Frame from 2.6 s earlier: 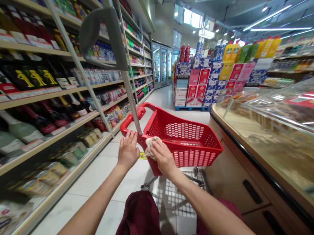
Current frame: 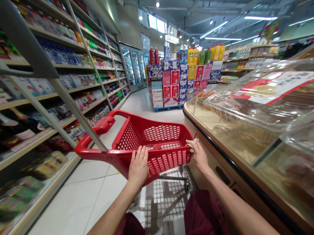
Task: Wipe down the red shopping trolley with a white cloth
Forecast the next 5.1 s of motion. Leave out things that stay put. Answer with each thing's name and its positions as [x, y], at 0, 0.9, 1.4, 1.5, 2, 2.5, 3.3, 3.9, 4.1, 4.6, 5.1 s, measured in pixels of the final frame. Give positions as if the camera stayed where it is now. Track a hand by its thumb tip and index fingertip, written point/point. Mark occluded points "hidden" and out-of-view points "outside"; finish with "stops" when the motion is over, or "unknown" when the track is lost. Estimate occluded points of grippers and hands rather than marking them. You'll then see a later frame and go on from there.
red shopping trolley: [147, 145] [148, 145] [148, 145] [149, 144] [150, 145] [150, 145] [149, 146] [148, 147] [149, 146] [148, 151] [147, 151]
white cloth: hidden [185, 146] [173, 149] [179, 146] [191, 147] [180, 163] [162, 166] [136, 166] [121, 164] [72, 102] [94, 122]
left hand: [146, 163]/[147, 149] [148, 164]/[148, 150] [149, 164]/[148, 149] [149, 164]/[149, 149] [150, 165]/[150, 150] [150, 165]/[151, 150] [140, 165]/[141, 150] [102, 163]/[98, 149] [100, 164]/[101, 149] [94, 169]/[104, 151] [101, 168]/[108, 151]

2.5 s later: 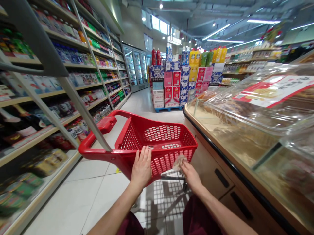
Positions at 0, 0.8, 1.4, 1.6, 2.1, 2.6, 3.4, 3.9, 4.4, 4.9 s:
red shopping trolley: [150, 144] [150, 145] [148, 146] [149, 145] [148, 150] [148, 150] [150, 146] [147, 142] [146, 137] [148, 136]
white cloth: [180, 163] [162, 165] [137, 164] [122, 161] [76, 99] [96, 120] [122, 165] [142, 160] [155, 142] [164, 134]
left hand: [150, 164]/[151, 149] [140, 164]/[142, 149] [103, 160]/[99, 146] [101, 162]/[102, 147] [95, 166]/[105, 148] [101, 165]/[109, 149] [118, 155]/[118, 152] [136, 166]/[138, 162] [148, 144]/[151, 140] [146, 141]/[146, 133]
right hand: [186, 165]/[179, 159] [163, 169]/[157, 165] [140, 173]/[133, 169] [127, 173]/[120, 169] [88, 124]/[72, 117] [103, 142]/[90, 137] [123, 175]/[113, 170] [150, 167]/[142, 157] [164, 143]/[155, 142] [162, 145]/[155, 135]

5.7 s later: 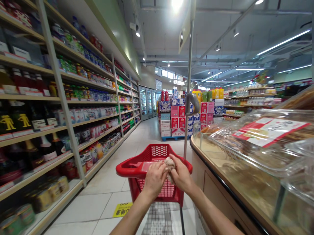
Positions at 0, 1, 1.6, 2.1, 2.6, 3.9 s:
white cloth: [169, 163] [165, 161] [157, 161] [144, 163] [152, 163] [138, 170]
left hand: [165, 169]/[166, 165] [166, 176]/[174, 164] [156, 163]/[155, 152] [152, 163]/[153, 159] [159, 163]/[159, 159] [142, 165]/[144, 159]
right hand: [172, 168]/[169, 154] [174, 159]/[171, 152] [168, 160]/[160, 161] [177, 162]/[173, 162] [180, 160]/[179, 151] [177, 163]/[176, 154]

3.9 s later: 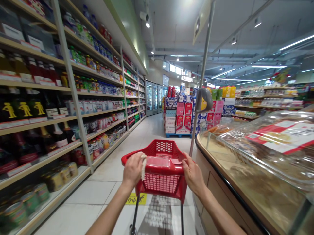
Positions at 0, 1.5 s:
white cloth: [143, 164] [160, 164]
left hand: [148, 160]/[150, 154] [151, 170]/[156, 160]
right hand: [184, 161]/[183, 152] [183, 168]/[180, 162]

